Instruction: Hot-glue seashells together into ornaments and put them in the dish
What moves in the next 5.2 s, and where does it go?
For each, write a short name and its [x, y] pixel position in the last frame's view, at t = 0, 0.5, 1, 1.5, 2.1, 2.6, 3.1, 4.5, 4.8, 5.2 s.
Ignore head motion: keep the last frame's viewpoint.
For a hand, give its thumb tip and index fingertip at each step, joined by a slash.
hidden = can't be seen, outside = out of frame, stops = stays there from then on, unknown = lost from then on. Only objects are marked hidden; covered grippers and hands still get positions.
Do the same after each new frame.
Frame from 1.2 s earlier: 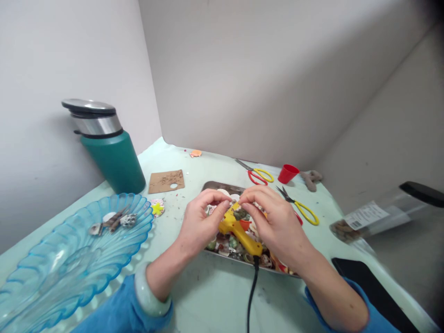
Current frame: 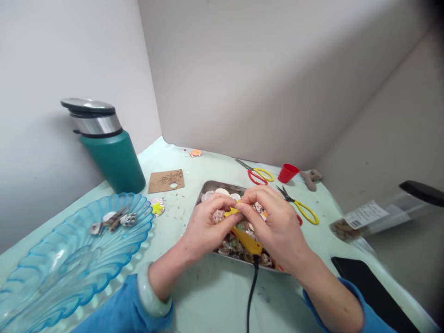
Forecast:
left hand: [241, 214]/[242, 212] [245, 223]/[243, 207] [239, 210]/[228, 196] [240, 210]/[237, 199] [237, 206]/[236, 201] [235, 204]/[239, 195] [238, 208]/[244, 194] [235, 210]/[242, 200] [237, 210]/[243, 198] [237, 215]/[234, 199]
right hand: [243, 203]/[245, 211] [246, 199]/[248, 209] [248, 196]/[250, 206] [243, 199]/[245, 208] [241, 202]/[239, 203] [240, 206]/[239, 208] [241, 203]/[235, 201] [239, 207]/[235, 208] [240, 205]/[235, 204] [237, 204]/[235, 203]

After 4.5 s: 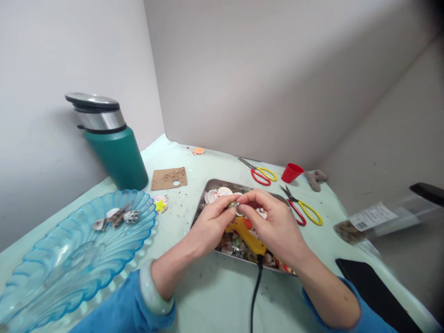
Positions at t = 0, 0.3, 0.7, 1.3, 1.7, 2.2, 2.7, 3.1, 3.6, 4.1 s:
yellow hot glue gun: [243, 230] [243, 230] [243, 230] [243, 230] [243, 230] [243, 230] [243, 230] [243, 230] [255, 224] hidden
green seashell ornament: [235, 205] [235, 204] [235, 204] [238, 201] [201, 201] [112, 198] [118, 204] stops
left hand: [240, 209]/[247, 199] [243, 209]/[248, 197] [242, 214]/[239, 198] [243, 210]/[239, 201] [197, 210]/[197, 197] [116, 204]/[112, 201] [188, 201]/[179, 215] [230, 235]/[231, 220] [218, 202]/[219, 203] [217, 200]/[223, 198]
right hand: [244, 205]/[240, 207] [245, 204]/[240, 203] [242, 203]/[240, 202] [246, 197]/[243, 198] [246, 201]/[243, 199] [246, 211]/[243, 210] [263, 210]/[261, 218] [269, 216]/[267, 226] [271, 238]/[274, 239] unknown

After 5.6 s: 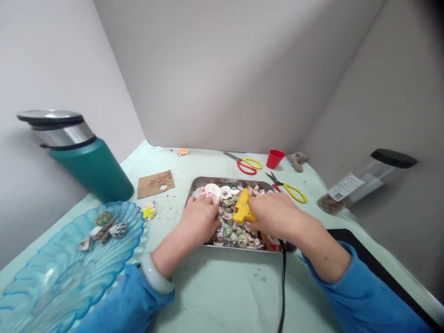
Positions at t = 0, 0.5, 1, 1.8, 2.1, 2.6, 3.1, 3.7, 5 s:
yellow hot glue gun: [243, 209] [249, 188] [267, 181] [267, 202] [265, 202] stops
small flat grey-white seashell: hidden [218, 203] [219, 201] [219, 198] [217, 195] [217, 196] [214, 193] stops
left hand: [218, 220]/[216, 219] [218, 208]/[220, 208] [221, 214]/[222, 217] [222, 200]/[220, 198] [220, 196]/[219, 195] [222, 194]/[218, 196] [216, 188]/[214, 192] [216, 193]/[216, 189] [218, 192]/[216, 191]
right hand: [252, 224]/[258, 216] [252, 194]/[252, 194] [264, 194]/[254, 194] [252, 213]/[249, 212] [250, 216]/[247, 215] [245, 216]/[246, 215] stops

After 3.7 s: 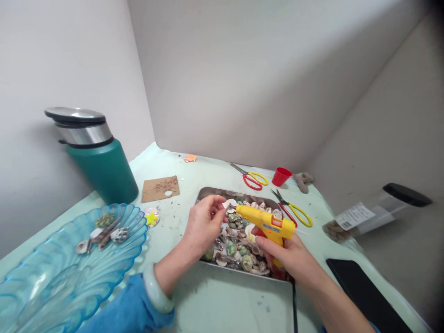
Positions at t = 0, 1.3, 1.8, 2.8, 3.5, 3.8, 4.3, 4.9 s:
yellow hot glue gun: [270, 224] [273, 226] [276, 211] [272, 222] stops
small flat grey-white seashell: [225, 205] [226, 206] [226, 209] [226, 211] [227, 212] stops
left hand: [226, 209]/[226, 204] [230, 208]/[226, 206] [229, 209]/[228, 211] stops
right hand: [255, 236]/[253, 235] [256, 237]/[255, 235] [260, 227]/[255, 225] [257, 237]/[256, 236] [261, 234]/[258, 231] [258, 239]/[257, 237] stops

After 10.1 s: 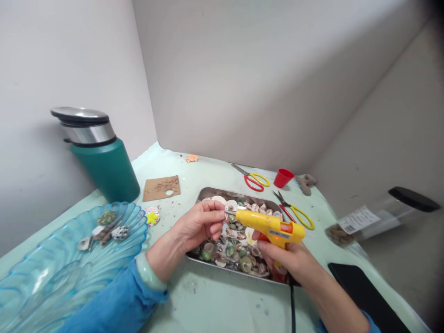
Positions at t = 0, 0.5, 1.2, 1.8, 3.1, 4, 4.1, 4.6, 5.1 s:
yellow hot glue gun: [273, 228] [275, 228] [273, 220] [249, 248] [253, 250] stops
small flat grey-white seashell: [226, 214] [225, 211] [222, 206] [217, 203] [221, 203] [226, 206] stops
small round white seashell: hidden hidden hidden hidden [243, 207] [240, 205] [240, 206] [238, 203] [233, 207]
left hand: [230, 215]/[226, 211] [228, 213]/[225, 211] [225, 208]/[221, 207] [221, 206]/[219, 205] [225, 203]/[220, 204] [229, 206]/[223, 208] stops
right hand: [256, 240]/[255, 240] [258, 242]/[257, 242] [257, 232]/[255, 230] [257, 249]/[265, 245] [248, 206]/[237, 201] [245, 205]/[239, 205] [244, 206]/[239, 205] [242, 203]/[235, 201] [233, 210]/[233, 203]

